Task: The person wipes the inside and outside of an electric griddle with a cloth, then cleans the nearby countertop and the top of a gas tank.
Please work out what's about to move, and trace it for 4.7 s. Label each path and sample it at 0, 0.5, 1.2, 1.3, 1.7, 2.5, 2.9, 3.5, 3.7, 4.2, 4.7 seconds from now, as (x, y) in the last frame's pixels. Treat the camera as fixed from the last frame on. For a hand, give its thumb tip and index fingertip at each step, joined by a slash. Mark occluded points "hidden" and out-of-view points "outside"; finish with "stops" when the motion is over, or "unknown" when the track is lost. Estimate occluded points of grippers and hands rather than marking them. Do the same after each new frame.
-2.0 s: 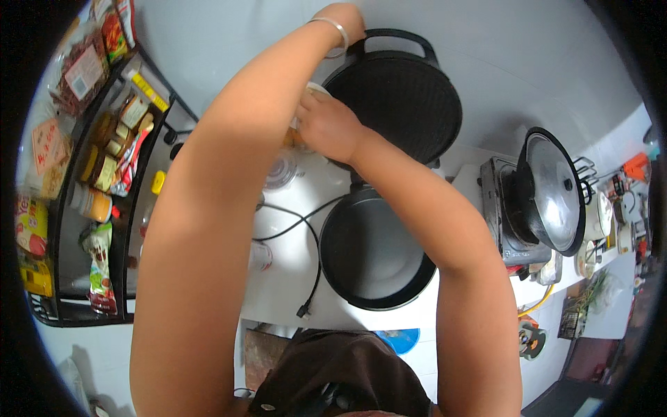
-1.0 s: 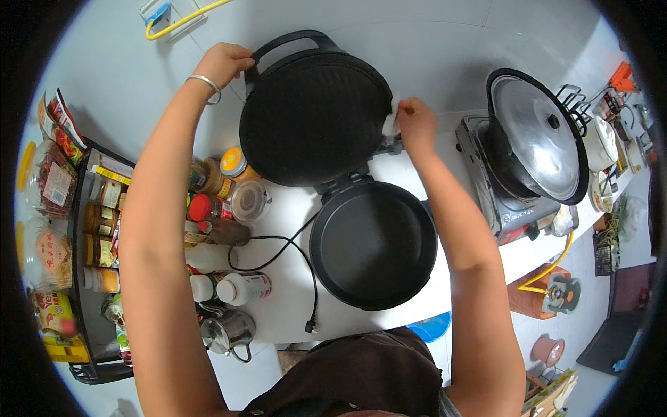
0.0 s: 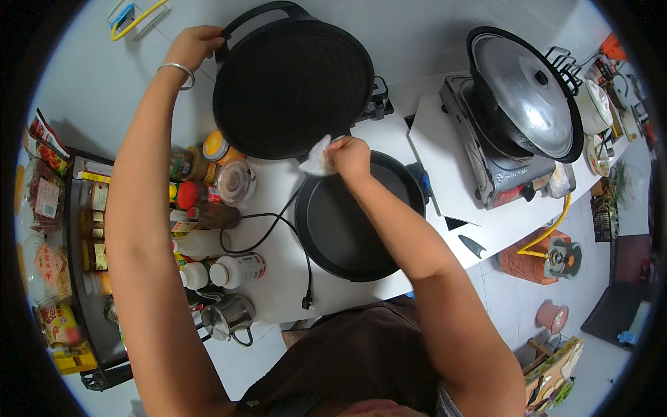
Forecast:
white wiping cloth: (318, 158) (391, 137) (419, 197) (422, 224) (415, 221) (371, 280) (447, 259) (452, 287) (444, 277) (424, 282) (415, 255)
left hand: (220, 39)/(223, 32) (219, 34)/(223, 27) (171, 53)/(175, 38) (168, 65)/(174, 49) (165, 145)/(178, 123) (169, 260)/(179, 243) (244, 314)/(250, 303) (335, 359)/(332, 344) (327, 349)/(321, 335) (333, 338)/(332, 323) (265, 232)/(259, 213)
right hand: (336, 148)/(335, 148) (400, 136)/(397, 130) (429, 198)/(422, 201) (435, 227)/(427, 226) (429, 245)/(424, 221) (396, 290)/(383, 276) (458, 270)/(453, 257) (455, 287)/(453, 278) (449, 281)/(446, 268) (427, 281)/(427, 275) (421, 256)/(423, 248)

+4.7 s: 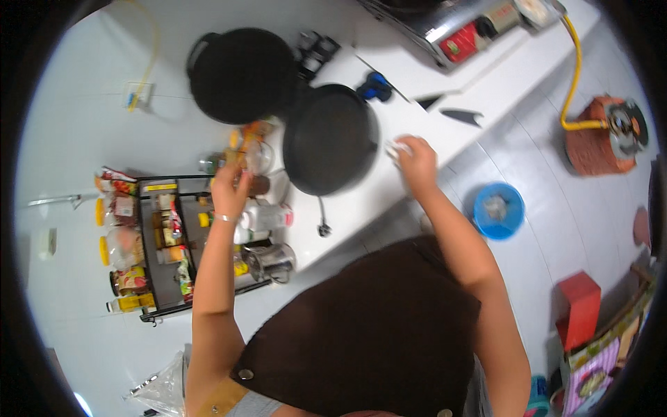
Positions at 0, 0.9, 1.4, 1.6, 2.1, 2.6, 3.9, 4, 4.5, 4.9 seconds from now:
black electric griddle lid: (243, 75) (230, 90) (319, 137) (321, 137) (315, 138) (314, 138) (314, 135) (313, 138) (313, 141) (322, 141)
white wiping cloth: (396, 151) (397, 163) (399, 157) (392, 155) (364, 167) (371, 144) (347, 100) (350, 111) (359, 98) (306, 88)
left hand: (248, 173)/(240, 161) (161, 90)/(165, 87) (319, 198)/(318, 185) (325, 200)/(323, 178) (314, 197)/(329, 163) (318, 196)/(334, 160) (324, 197)/(344, 160) (326, 199)/(345, 160) (335, 200)/(352, 166) (348, 193)/(358, 162)
right hand: (404, 151)/(400, 141) (400, 169)/(400, 160) (396, 164)/(401, 151) (389, 163)/(392, 151) (366, 169)/(366, 167) (372, 155)/(373, 153) (347, 102)/(348, 100) (351, 127)/(352, 125) (360, 113)/(360, 109) (313, 90)/(311, 88)

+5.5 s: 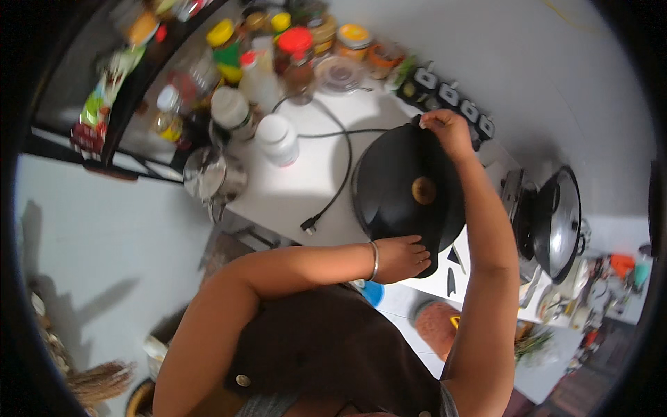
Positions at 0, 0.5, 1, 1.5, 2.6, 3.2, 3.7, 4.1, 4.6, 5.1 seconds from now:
black electric griddle lid: (415, 194) (441, 190) (443, 171) (442, 169) (445, 192) (428, 180) (419, 190) stops
white wiping cloth: (422, 122) (393, 166) (359, 214) (372, 221) (361, 191) (379, 224) (403, 190) (424, 218) (393, 234) (412, 255)
left hand: (408, 270)/(429, 260) (427, 288)/(428, 277) (435, 287)/(433, 278) (434, 280)/(432, 272) (428, 284)/(425, 277) (425, 282)/(428, 272) (416, 280)/(429, 268) (408, 277)/(415, 271) (399, 274)/(401, 273) (401, 273)/(402, 273)
right hand: (427, 125)/(425, 120) (397, 122)/(397, 122) (376, 219)/(369, 221) (385, 231)/(390, 226) (376, 199)/(367, 199) (391, 215)/(390, 216) (409, 197)/(406, 190) (426, 224)/(427, 219) (406, 227)/(405, 225) (424, 247)/(421, 245)

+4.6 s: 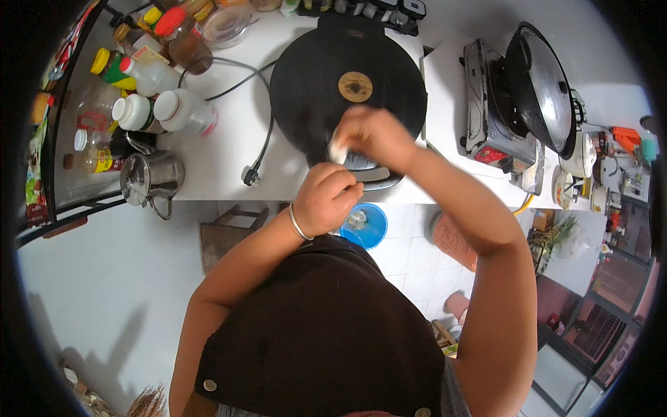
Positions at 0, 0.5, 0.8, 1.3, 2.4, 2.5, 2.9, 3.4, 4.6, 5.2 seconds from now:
white wiping cloth: (338, 150) (373, 166) (399, 158) (395, 170) (326, 151) (340, 149) (369, 147) hidden (381, 195) (456, 164)
left hand: (360, 192)/(359, 191) (361, 191)/(362, 190) (345, 169)/(353, 130) (343, 165)/(357, 132) (350, 173)/(369, 159) (348, 174)/(368, 160) (351, 178)/(370, 166) (350, 181)/(371, 167) (245, 240)/(246, 234) (294, 255)/(293, 250)
right hand: (351, 137)/(347, 135) (383, 152)/(378, 151) (405, 163)/(408, 153) (397, 185)/(403, 178) (328, 152)/(330, 153) (344, 150)/(345, 151) (374, 151)/(374, 150) (295, 195)/(292, 175) (387, 214)/(380, 197) (461, 174)/(462, 162)

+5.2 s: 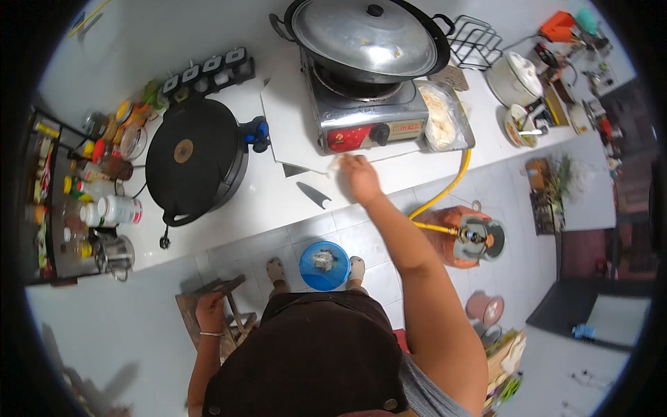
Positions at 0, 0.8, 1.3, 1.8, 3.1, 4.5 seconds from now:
white wiping cloth: (338, 167) (395, 98) (319, 106) (394, 126) (391, 157) (501, 161)
left hand: (221, 301)/(220, 297) (272, 343)/(269, 340) (266, 333)/(262, 331) (298, 348)/(294, 347) (314, 219)/(318, 201) (290, 284)/(286, 282)
right hand: (349, 173)/(344, 162) (387, 111)/(391, 98) (322, 131)/(316, 113) (402, 149)/(396, 137) (398, 174)/(395, 168) (510, 170)/(506, 169)

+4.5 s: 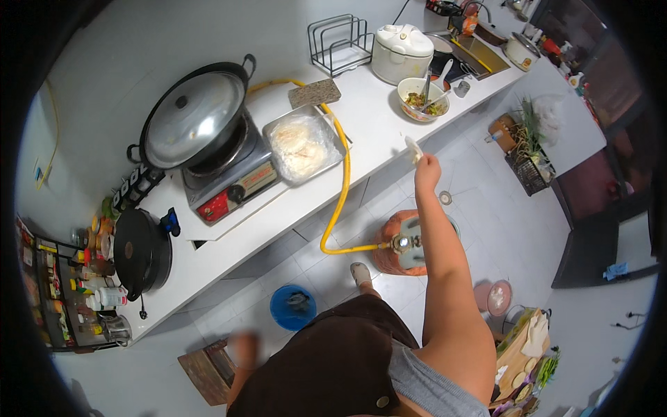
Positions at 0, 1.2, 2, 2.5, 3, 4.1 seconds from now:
white wiping cloth: (414, 150) (360, 134) (369, 115) (369, 156) (369, 147) (368, 182)
left hand: (254, 328)/(251, 327) (281, 268)/(275, 265) (281, 272)/(276, 270) (284, 269)/(279, 266) (283, 267)/(278, 264) (287, 257)/(281, 256)
right hand: (427, 156)/(425, 156) (363, 157)/(362, 137) (368, 133)/(369, 118) (374, 174)/(361, 160) (372, 172)/(357, 161) (375, 188)/(364, 184)

